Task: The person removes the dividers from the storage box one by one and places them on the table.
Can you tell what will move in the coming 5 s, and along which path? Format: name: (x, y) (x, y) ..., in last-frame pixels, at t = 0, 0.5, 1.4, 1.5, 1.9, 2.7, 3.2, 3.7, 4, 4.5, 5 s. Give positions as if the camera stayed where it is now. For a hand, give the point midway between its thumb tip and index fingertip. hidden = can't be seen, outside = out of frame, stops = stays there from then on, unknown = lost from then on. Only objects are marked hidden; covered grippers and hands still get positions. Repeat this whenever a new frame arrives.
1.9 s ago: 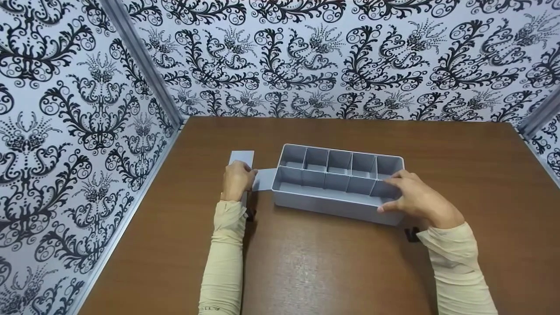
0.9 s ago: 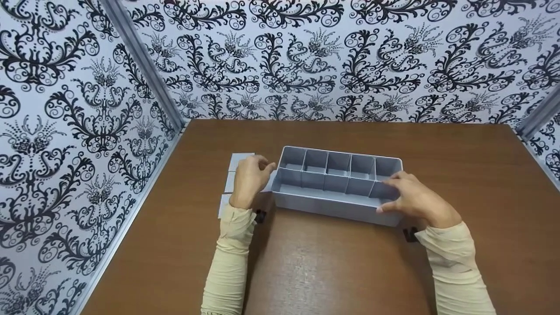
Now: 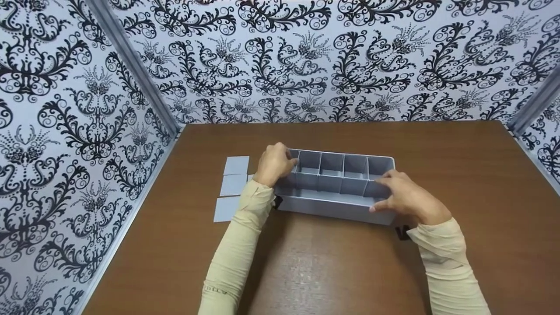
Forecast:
gray square divider: (298, 162) hidden hidden hidden hidden (299, 158) (297, 154) (295, 151) (295, 151) (283, 148) (260, 142)
left hand: (297, 163) (299, 160) (297, 161) (298, 161) (297, 156) (296, 150) (295, 149) (293, 147) (291, 149) (280, 151) (255, 148)

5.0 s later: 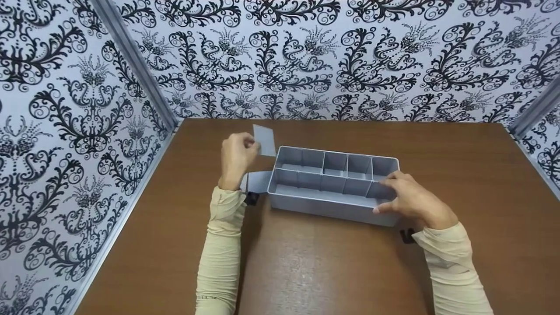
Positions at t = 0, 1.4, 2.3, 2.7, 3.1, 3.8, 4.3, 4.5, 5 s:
gray square divider: (264, 140) (258, 154) (260, 159) stops
gray square divider: (324, 163) (324, 163) (324, 163) (324, 163) (324, 163) (324, 163) (324, 173) stops
left hand: (259, 145) (256, 157) (251, 169) (250, 167) (264, 152) (314, 158) (328, 165) (329, 167) (327, 173)
right hand: (377, 199) (377, 199) (384, 204) (388, 206) (389, 207) (385, 208) (384, 212) (382, 214) (380, 218)

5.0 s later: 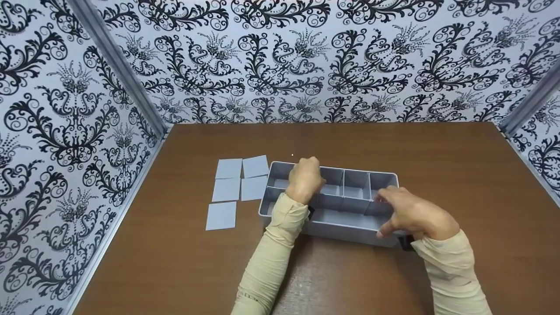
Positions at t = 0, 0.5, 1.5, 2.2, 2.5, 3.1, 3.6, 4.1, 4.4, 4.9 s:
right hand: (377, 223) (377, 223) (375, 222) (336, 213) stops

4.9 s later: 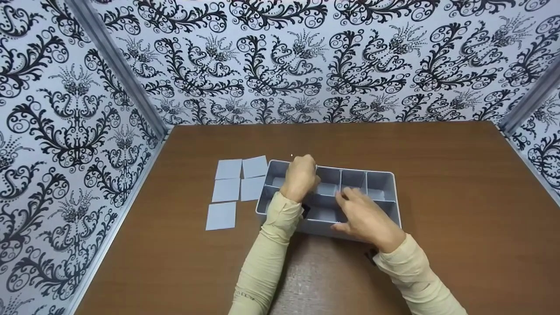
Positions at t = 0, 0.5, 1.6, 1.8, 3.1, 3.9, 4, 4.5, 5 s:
gray plastic storage box: (328, 202) (328, 202) (328, 202) (328, 202) (330, 202) (343, 201) stops
gray square divider: (316, 176) (316, 175) (315, 168) (315, 167) (295, 159) (255, 168) (255, 170) (252, 188) (255, 198)
left hand: (315, 180) (314, 179) (316, 172) (316, 171) (290, 157) (248, 167) (248, 171) (244, 192) (250, 202)
right hand: (335, 214) (336, 214) (336, 213) (336, 213) (338, 215) (350, 213) stops

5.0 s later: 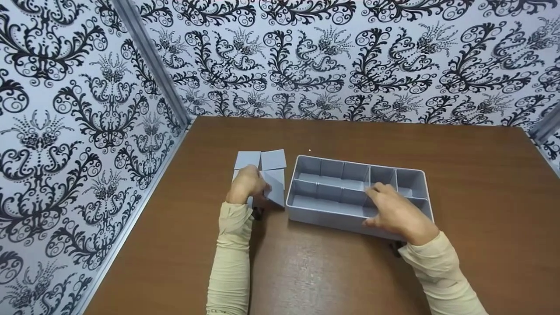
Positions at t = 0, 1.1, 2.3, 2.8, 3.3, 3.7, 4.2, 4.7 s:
gray square divider: (273, 189) (270, 201) (256, 198) stops
left hand: (267, 192) (257, 204) (301, 181) (298, 188) stops
right hand: (367, 209) (368, 209) (370, 207) (376, 186) (376, 179) (375, 181) stops

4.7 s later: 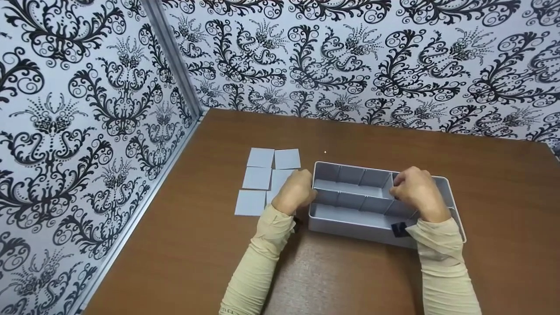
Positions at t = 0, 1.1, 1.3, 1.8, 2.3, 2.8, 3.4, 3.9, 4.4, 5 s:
gray square divider: (389, 185) (391, 182) (391, 181) (391, 181) (390, 179) (390, 180) (391, 180) (394, 177) (396, 174) (414, 167)
right hand: (394, 193) (394, 187) (393, 187) (393, 188) (394, 183) (393, 185) (393, 184) (398, 174) (401, 170) (427, 162)

